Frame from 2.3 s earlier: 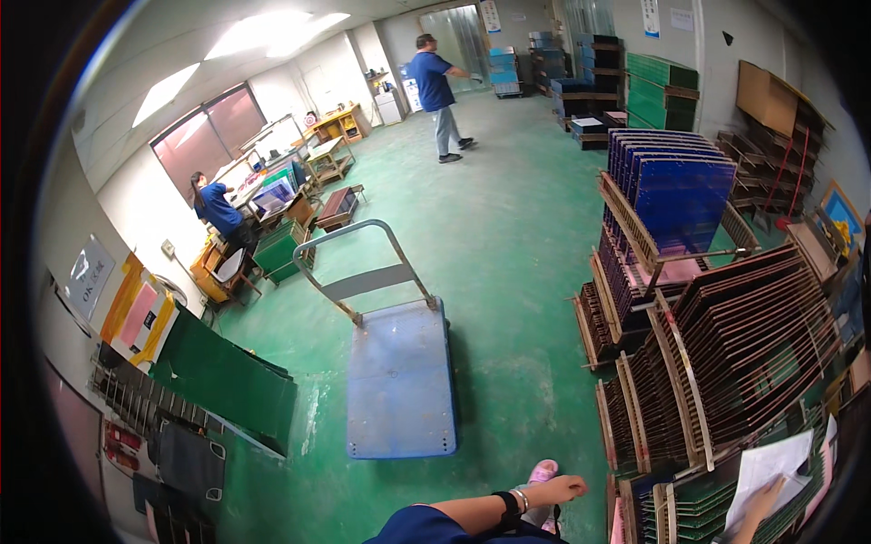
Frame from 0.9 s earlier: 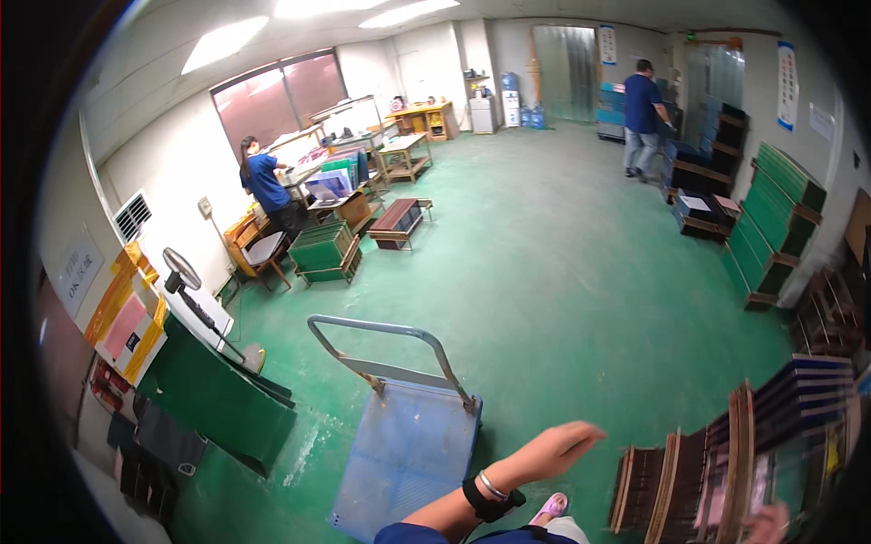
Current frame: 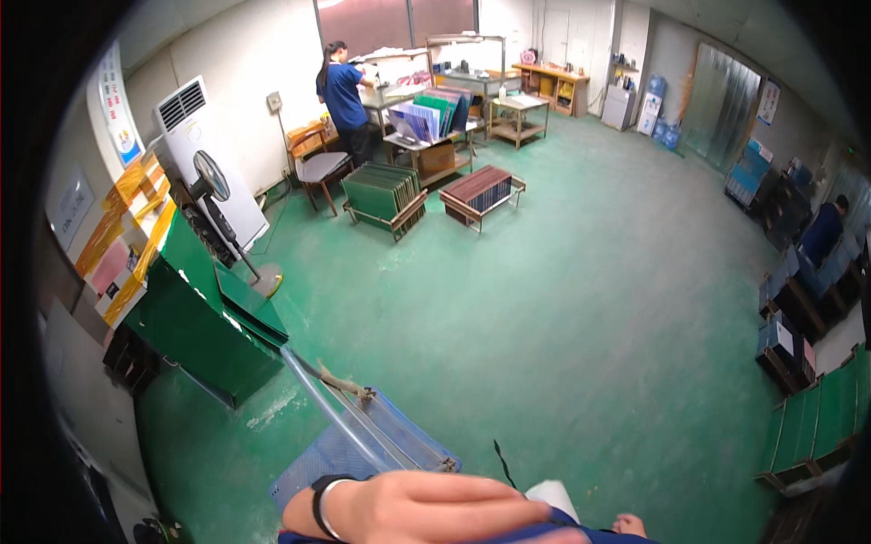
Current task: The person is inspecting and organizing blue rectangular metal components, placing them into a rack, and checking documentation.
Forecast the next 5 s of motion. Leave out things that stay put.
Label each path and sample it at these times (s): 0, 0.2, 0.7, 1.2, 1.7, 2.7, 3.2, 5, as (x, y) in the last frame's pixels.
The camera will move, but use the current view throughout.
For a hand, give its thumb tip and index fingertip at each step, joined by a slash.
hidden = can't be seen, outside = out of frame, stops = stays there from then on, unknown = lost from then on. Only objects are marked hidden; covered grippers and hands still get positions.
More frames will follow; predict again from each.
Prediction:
left hand: outside (674, 387)/(725, 366) (709, 208)/(720, 182) (660, 141)/(662, 142) (599, 194)/(595, 200) (555, 175)/(556, 177) (571, 157)/(573, 163) (592, 154)/(592, 160)
right hand: (620, 520)/(615, 516) (622, 479)/(616, 476) (680, 387)/(675, 384) (660, 323)/(655, 324) (655, 273)/(651, 275) (608, 167)/(606, 169) (586, 147)/(584, 150) (509, 131)/(508, 135)

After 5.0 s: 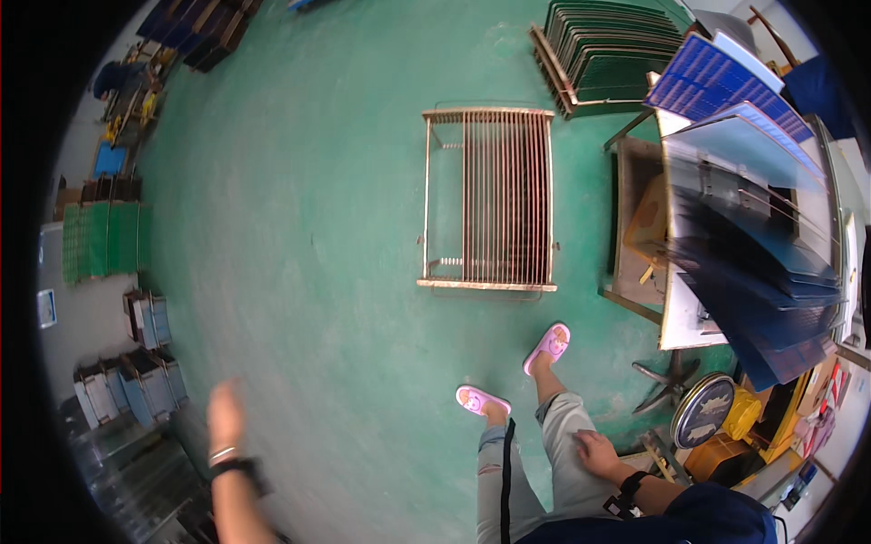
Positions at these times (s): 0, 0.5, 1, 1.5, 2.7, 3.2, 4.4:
slotted metal rack of blue boards: (489, 199) (489, 199) (462, 224) (426, 313) (460, 344) (464, 357) (508, 387)
left hand: (234, 396)/(233, 380) (500, 310)/(501, 307) (464, 310)/(476, 314) (408, 400)/(415, 401) (613, 447)/(609, 444) (615, 432)/(610, 430) (603, 457)/(601, 456)
right hand: (582, 450)/(577, 435) (597, 438)/(590, 424) (589, 439)/(585, 430) (569, 400)/(569, 390) (556, 309)/(560, 318) (540, 307)/(547, 313) (583, 359)/(582, 363)

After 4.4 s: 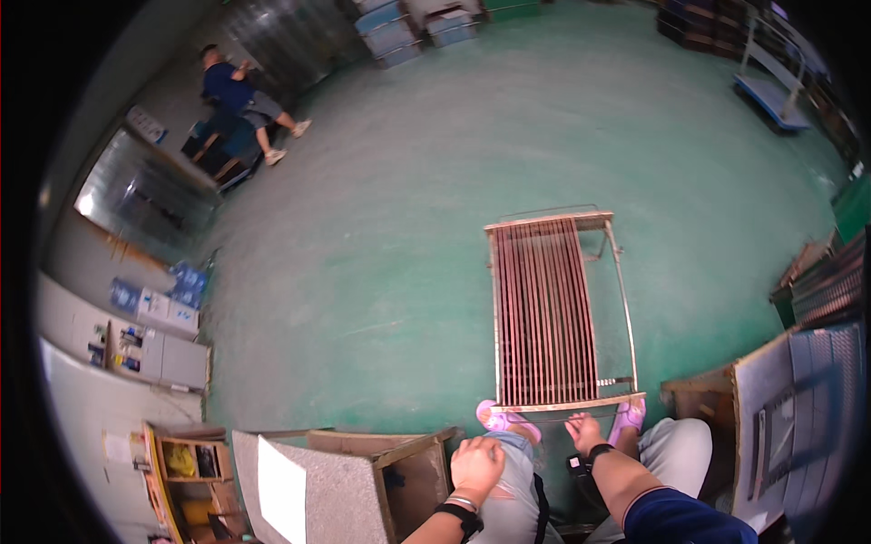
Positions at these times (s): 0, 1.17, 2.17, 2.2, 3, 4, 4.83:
blue rectangular circuit board: (588, 307) (598, 309) (594, 314) (595, 314) (591, 313) (625, 324) (593, 459)
left hand: (498, 448)/(496, 446) (496, 449)/(497, 446) (492, 453)/(494, 450) (492, 453)/(493, 451) (497, 450)/(499, 446) (512, 456)/(519, 450) (494, 538)/(507, 517)
right hand: (585, 412)/(579, 414) (599, 352)/(603, 355) (597, 349)/(605, 355) (597, 348)/(606, 353) (595, 342)/(602, 352) (721, 376)/(702, 391) (709, 450)/(687, 418)

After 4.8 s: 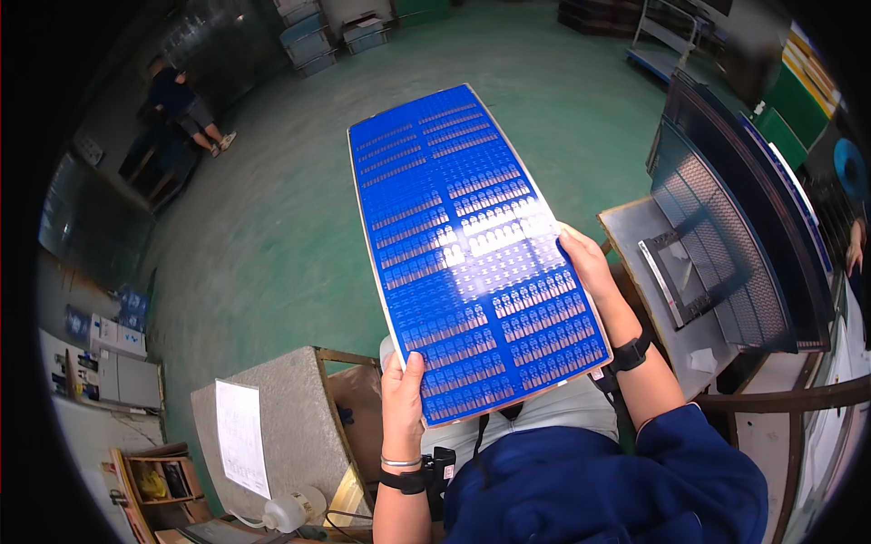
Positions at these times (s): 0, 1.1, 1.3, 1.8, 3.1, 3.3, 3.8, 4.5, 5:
blue rectangular circuit board: (465, 248) (485, 228) (487, 213) (474, 217) (492, 256) (484, 262) (460, 296) (469, 299) (453, 283)
left hand: (414, 352)/(423, 339) (426, 368)/(430, 357) (338, 363)/(386, 340) (362, 362)/(365, 340) (312, 388)/(323, 380) (307, 390)/(317, 383) (308, 395)/(317, 385) (316, 392)/(335, 375) (325, 393)/(321, 376)
right hand: (562, 231)/(538, 221) (572, 239)/(553, 232) (573, 228)/(550, 217) (628, 201)/(611, 189) (661, 240)/(638, 236) (654, 239)/(638, 236) (637, 240)/(626, 240) (640, 241)/(626, 240) (655, 222)/(644, 211)

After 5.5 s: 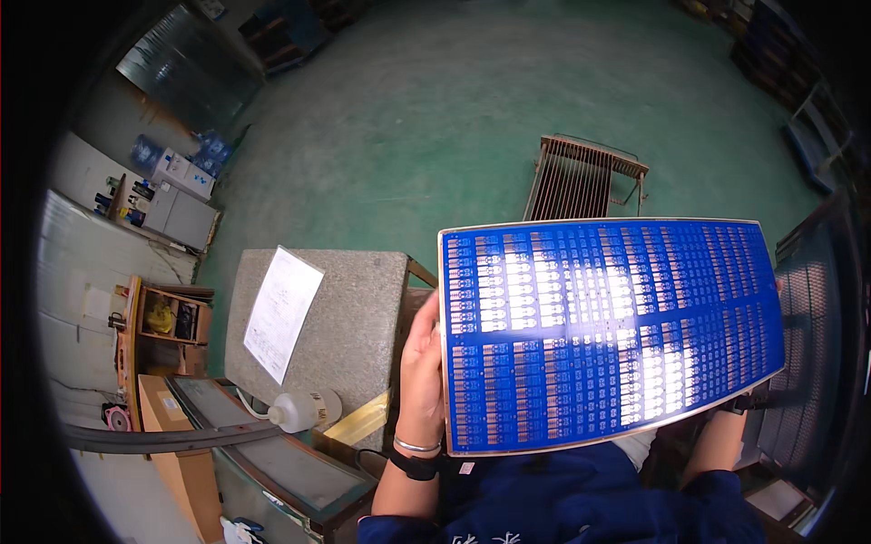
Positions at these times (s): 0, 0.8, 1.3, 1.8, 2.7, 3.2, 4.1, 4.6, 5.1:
blue rectangular circuit board: (619, 330) (627, 321) (651, 285) (614, 265) (561, 210) (568, 223) (627, 235) (681, 229) (686, 234)
left hand: (447, 322)/(451, 292) (464, 313)/(478, 291) (431, 323)/(478, 298) (465, 311)/(477, 291) (528, 314)/(520, 281) (511, 320)/(508, 288) (538, 339)/(537, 303) (467, 456)/(490, 343) unknown
right hand: (750, 311)/(741, 292) (732, 336)/(720, 321) (730, 324)/(716, 301) (771, 305)/(755, 283) (700, 302)/(677, 294) (683, 319)/(668, 323) (693, 290)/(673, 268) (740, 293)/(726, 275) (736, 302)/(722, 280)

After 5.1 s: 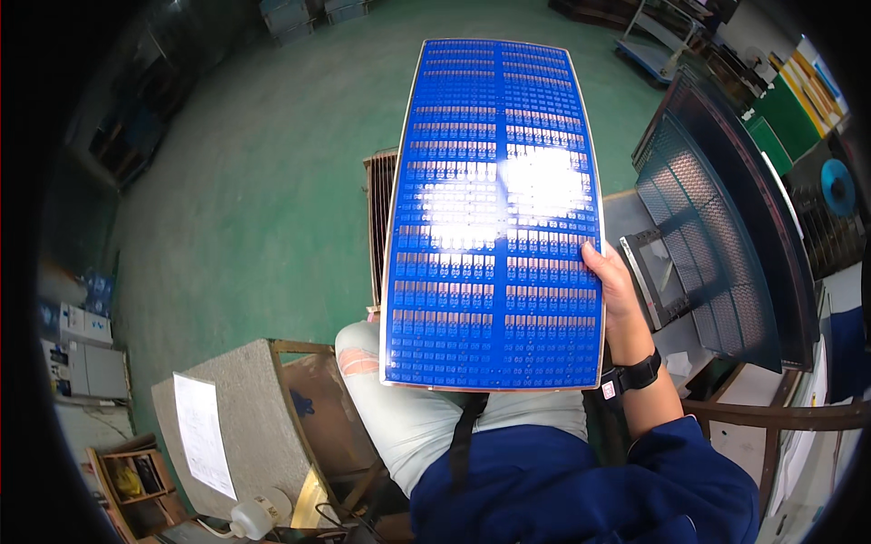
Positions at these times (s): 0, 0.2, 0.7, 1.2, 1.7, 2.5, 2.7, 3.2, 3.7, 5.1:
blue rectangular circuit board: (498, 204) (494, 195) (447, 205) (463, 278) (467, 285) (477, 283) (467, 282) (459, 283) (441, 313) (449, 322)
right hand: (584, 245)/(562, 228) (578, 240)/(555, 225) (567, 221)/(539, 217) (661, 236)/(642, 227) (662, 245)/(639, 233) (656, 251)/(630, 240) (649, 256)/(626, 249) (640, 262)/(625, 261) (617, 255)/(605, 251) (620, 250)/(610, 250)

